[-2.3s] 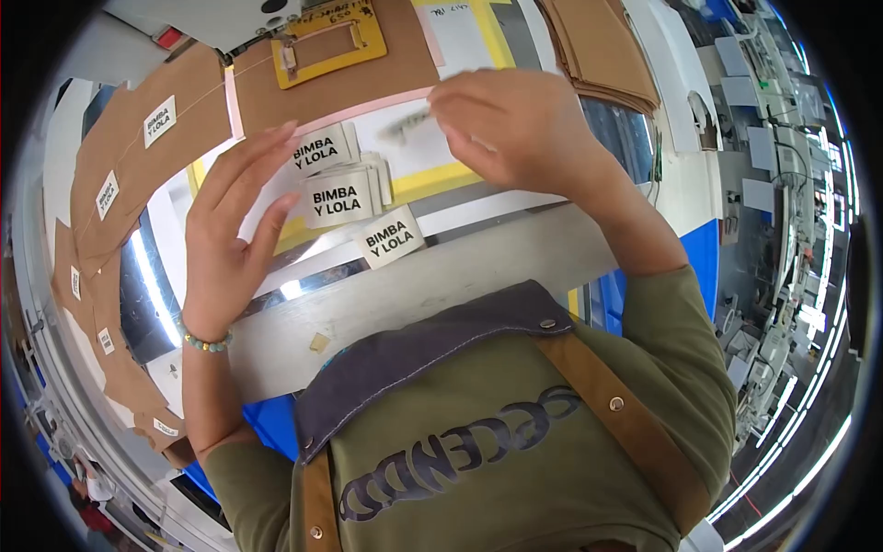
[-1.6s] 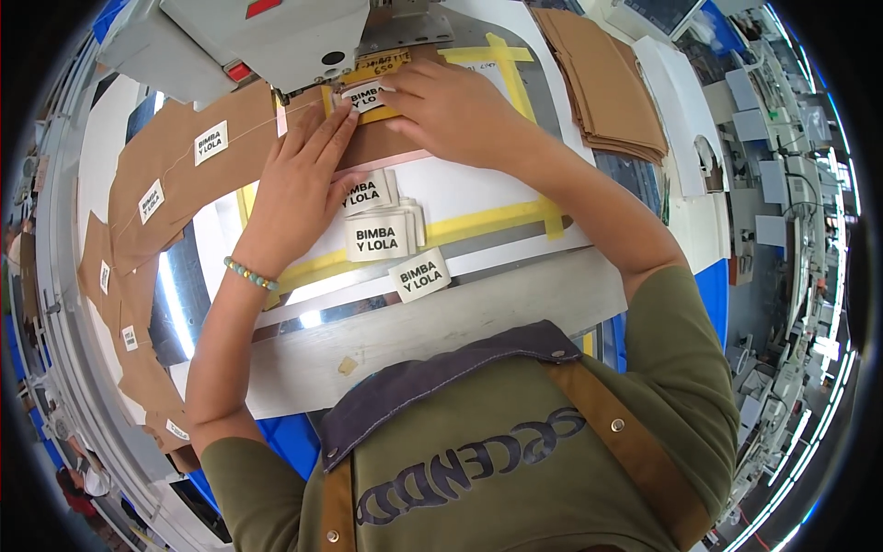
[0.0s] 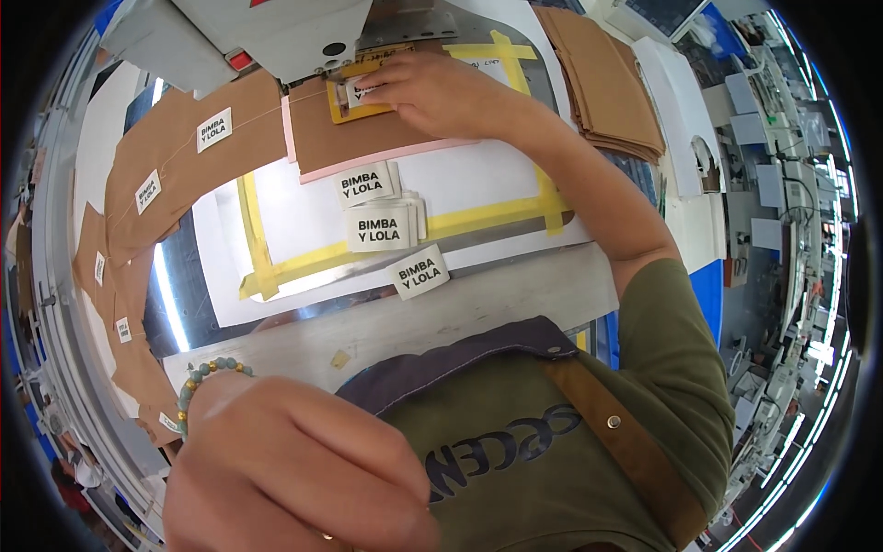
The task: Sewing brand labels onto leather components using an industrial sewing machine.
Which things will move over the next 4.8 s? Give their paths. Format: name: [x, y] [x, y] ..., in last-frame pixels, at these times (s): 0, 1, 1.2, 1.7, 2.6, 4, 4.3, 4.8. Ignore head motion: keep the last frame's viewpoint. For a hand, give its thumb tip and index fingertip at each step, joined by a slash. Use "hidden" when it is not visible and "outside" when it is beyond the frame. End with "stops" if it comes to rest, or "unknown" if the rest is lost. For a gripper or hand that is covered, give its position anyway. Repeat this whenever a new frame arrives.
brown leather panel: [362, 131] [382, 100] [385, 98] [357, 121] [365, 112] [375, 112] [383, 108] [329, 119]
brown leather panel: hidden hidden hidden hidden hidden [599, 75] [597, 76] [604, 50]
white BIMBA Y LOLA label: [364, 91] [366, 68] [366, 68] [334, 99] [337, 82] [354, 85] [354, 85] [278, 99]
white BIMBA Y LOLA label: [419, 272] [419, 272] [419, 272] [419, 272] [417, 311] [437, 182] stops
left hand: outside [288, 144]/[301, 105] [305, 132]/[324, 92] [317, 135]/[335, 108] [316, 114]/[340, 92] [294, 130]/[293, 115] [297, 141]/[290, 120] [259, 139]/[256, 129]
right hand: [397, 104]/[369, 101] [486, 45]/[479, 31] [494, 41]/[487, 30] [497, 47]/[487, 38] [451, 310]/[442, 303] [624, 127]/[624, 110] [610, 122]/[610, 113] [638, 72]/[641, 67]

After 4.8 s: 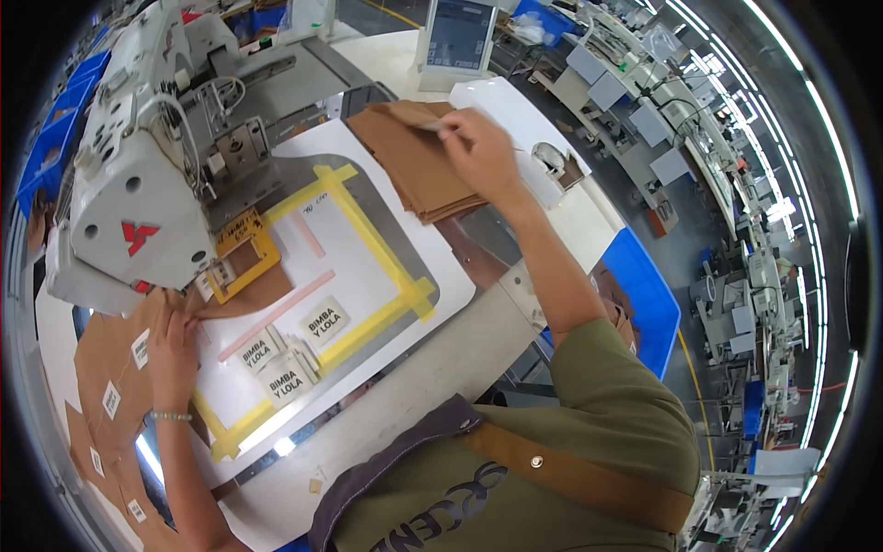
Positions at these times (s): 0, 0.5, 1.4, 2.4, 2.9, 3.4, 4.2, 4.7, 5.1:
brown leather panel: [232, 293] [154, 329] [148, 346] stops
brown leather panel: [411, 131] [342, 174] [253, 283] [255, 293] [249, 301] [249, 301] [261, 284] [254, 295] [250, 296]
brown leather panel: [137, 351] [98, 378] [104, 400] stops
white BIMBA Y LOLA label: [188, 288] [142, 321] [140, 335] stops
white BIMBA Y LOLA label: [324, 322] [324, 322] [324, 322] [324, 322] [277, 294] [236, 269] stops
left hand: [186, 326]/[181, 318] [125, 395]/[110, 366] [228, 375]/[216, 336] [220, 376]/[215, 344] unknown
right hand: [446, 132]/[448, 125] [320, 245]/[306, 246] [345, 280]/[313, 250] [350, 293]/[314, 270] [331, 282]/[325, 280] [257, 271]/[252, 258] [282, 282]/[263, 254] [261, 286]/[248, 272] [258, 291]/[249, 273]

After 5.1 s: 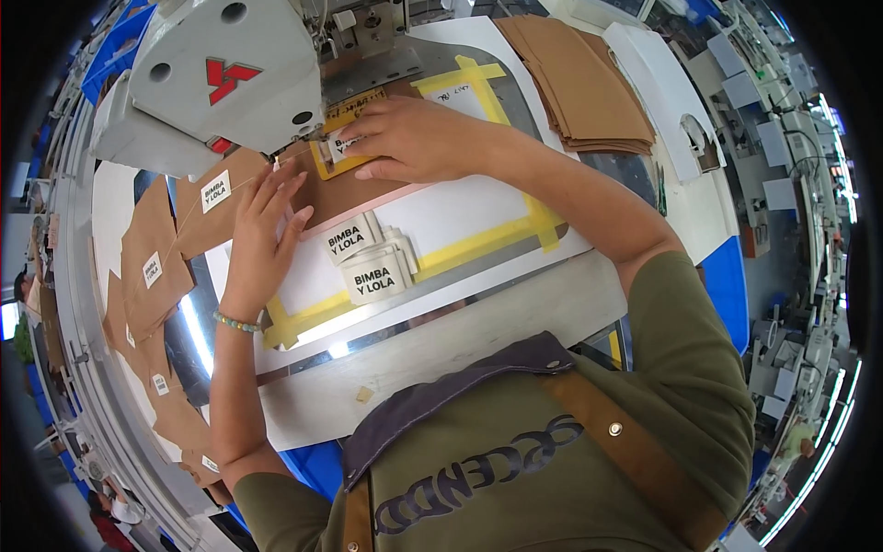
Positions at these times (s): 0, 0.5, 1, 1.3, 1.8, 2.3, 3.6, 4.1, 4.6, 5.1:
brown leather panel: [219, 201] [219, 201] [219, 201] [219, 201] [219, 201] [219, 201] [219, 201] [219, 201] [141, 304] [143, 239]
brown leather panel: [352, 179] [350, 174] [357, 168] [379, 150] [351, 177] [347, 179] [320, 169] [345, 155] [232, 207] [219, 236]
white BIMBA Y LOLA label: [215, 190] [215, 190] [215, 190] [215, 190] [215, 190] [215, 190] [215, 190] [215, 190] [145, 287] [149, 282]
white BIMBA Y LOLA label: [345, 144] [335, 138] [345, 128] [350, 126] [324, 150] [320, 154] [306, 144] [337, 137] [237, 191] [210, 236]
left hand: [302, 212]/[299, 176] [308, 207]/[305, 173] [306, 198]/[299, 161] [312, 195]/[306, 157] [311, 192]/[316, 163] [317, 192]/[325, 160] [261, 219]/[247, 172] [292, 187]/[297, 175] [199, 239]/[199, 220] [154, 262]/[141, 240]
right hand: [364, 175]/[355, 154] [358, 173]/[353, 149] [377, 171]/[358, 138] [454, 89]/[447, 65] [455, 88]/[449, 71] [451, 88]/[445, 72] [393, 166]/[390, 149] [425, 157]/[416, 131] [512, 120]/[503, 111] [477, 178]/[470, 164]

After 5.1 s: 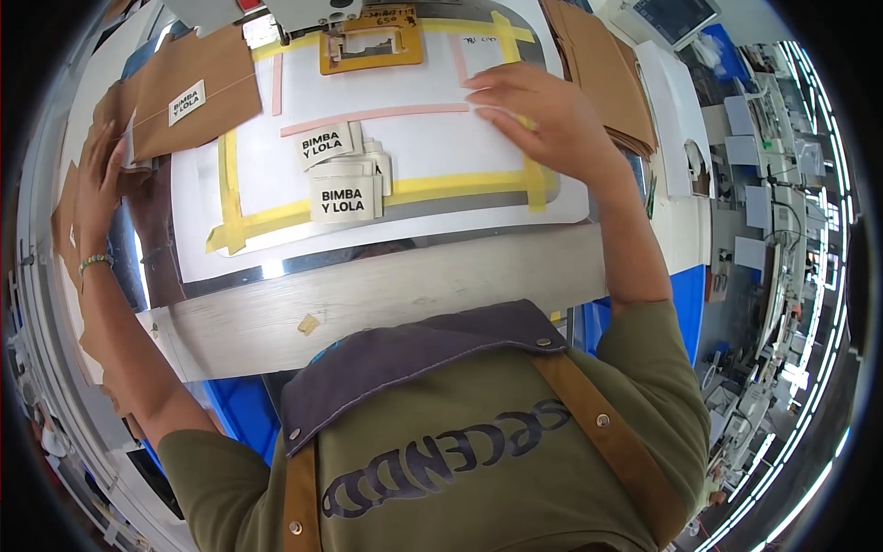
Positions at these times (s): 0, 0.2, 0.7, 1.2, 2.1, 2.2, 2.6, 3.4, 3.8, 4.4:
brown leather panel: [116, 117] [116, 128] [118, 153] stops
brown leather panel: hidden hidden [597, 69] [584, 44] [362, 73] [364, 80] [365, 82] stops
white BIMBA Y LOLA label: hidden hidden hidden hidden [382, 153] [382, 153] [382, 153] [382, 153] [379, 153] [379, 106]
pile of white brand labels: [342, 175] [342, 175] [342, 175] [395, 192] [383, 205] [383, 205] [383, 205] [383, 205] [383, 205] [391, 212]
left hand: [118, 147]/[112, 124] [118, 183]/[106, 175] [256, 153]/[259, 106] [382, 211]/[401, 145] [301, 158]/[302, 103] [290, 165]/[296, 109] [276, 160]/[283, 102] [283, 166]/[286, 115] [278, 165]/[284, 120] [406, 242]/[443, 203]
right hand: [483, 115]/[479, 102] [455, 126]/[451, 108] [603, 118]/[603, 104] [601, 63]/[597, 57] [461, 98]/[452, 73] [469, 121]/[454, 87] [469, 135]/[448, 89] [462, 146]/[441, 99] [404, 181]/[411, 162] [416, 108]/[417, 106]

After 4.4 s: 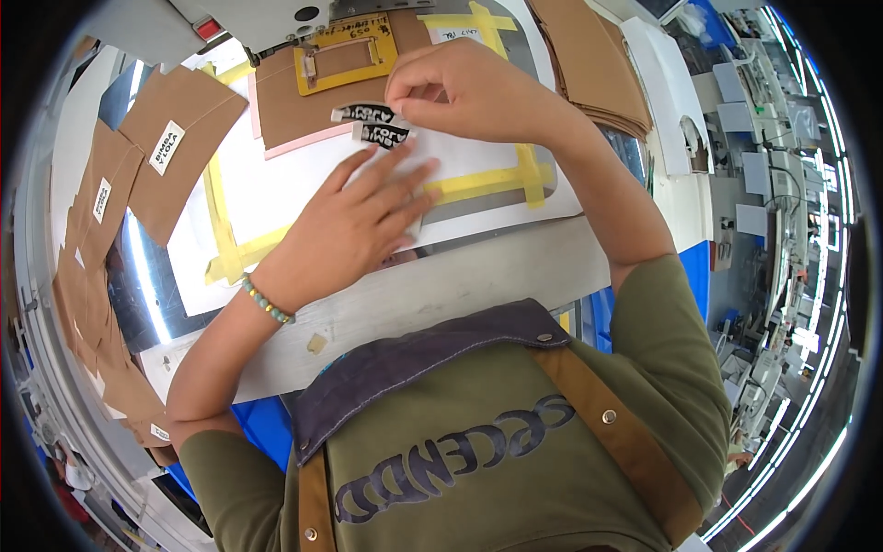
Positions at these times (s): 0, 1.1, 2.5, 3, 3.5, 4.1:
brown leather panel: [338, 94] [351, 93] [340, 98] [334, 79] [352, 69] [334, 86]
white BIMBA Y LOLA label: [367, 113] [339, 58] [330, 61] [327, 42] [338, 41] [311, 62]
pile of white brand labels: [390, 221] [365, 176] stops
left hand: [409, 249]/[442, 207] [330, 128]/[327, 76] [268, 124]/[271, 92] [256, 126]/[263, 93] [268, 124]/[271, 81] [298, 108]/[308, 72]
right hand: [406, 112]/[406, 110] [371, 78]/[361, 57] [373, 76]/[337, 74] [362, 67]/[328, 53] [469, 26]/[458, 10] [494, 17]/[486, 7]

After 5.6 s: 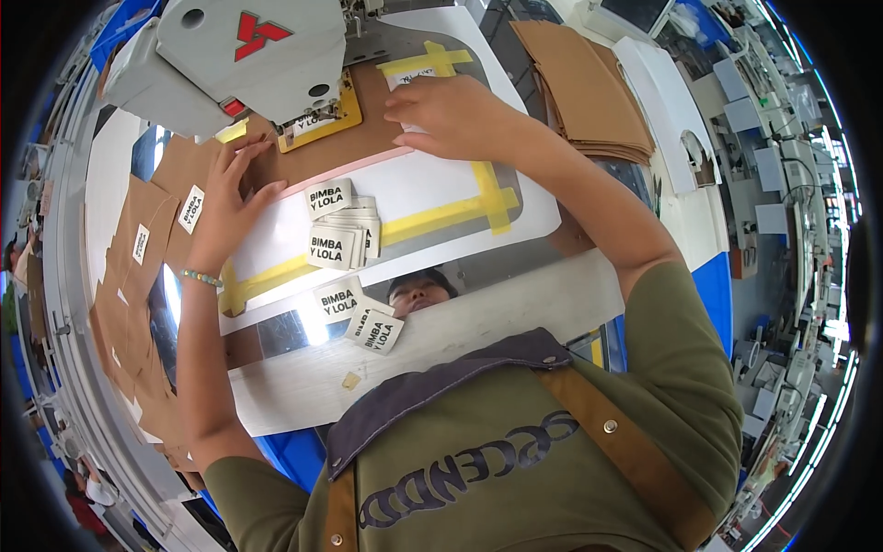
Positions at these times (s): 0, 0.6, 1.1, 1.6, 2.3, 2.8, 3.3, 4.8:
brown leather panel: [338, 138] [348, 137] [297, 150] [206, 186] stops
brown leather panel: hidden hidden hidden [573, 79] [565, 71] [564, 64] [472, 85] [354, 150]
white BIMBA Y LOLA label: [316, 119] [329, 120] [291, 147] [194, 189] [202, 188] stops
pile of white brand labels: [342, 229] [342, 229] [342, 229] [342, 229] [398, 263] [390, 262] stops
left hand: [275, 183]/[264, 142] [282, 171]/[284, 157] [243, 206]/[247, 191] [166, 244]/[165, 213] [370, 281]/[386, 233] [276, 224]/[279, 191] [324, 228]/[330, 191] [304, 238]/[298, 197]
right hand: [399, 137]/[394, 118] [424, 158]/[411, 141] [399, 218]/[377, 199] [570, 127]/[565, 107] [580, 96]/[579, 91] [589, 99]/[583, 102] [427, 149]/[417, 144] [446, 192]/[428, 130]

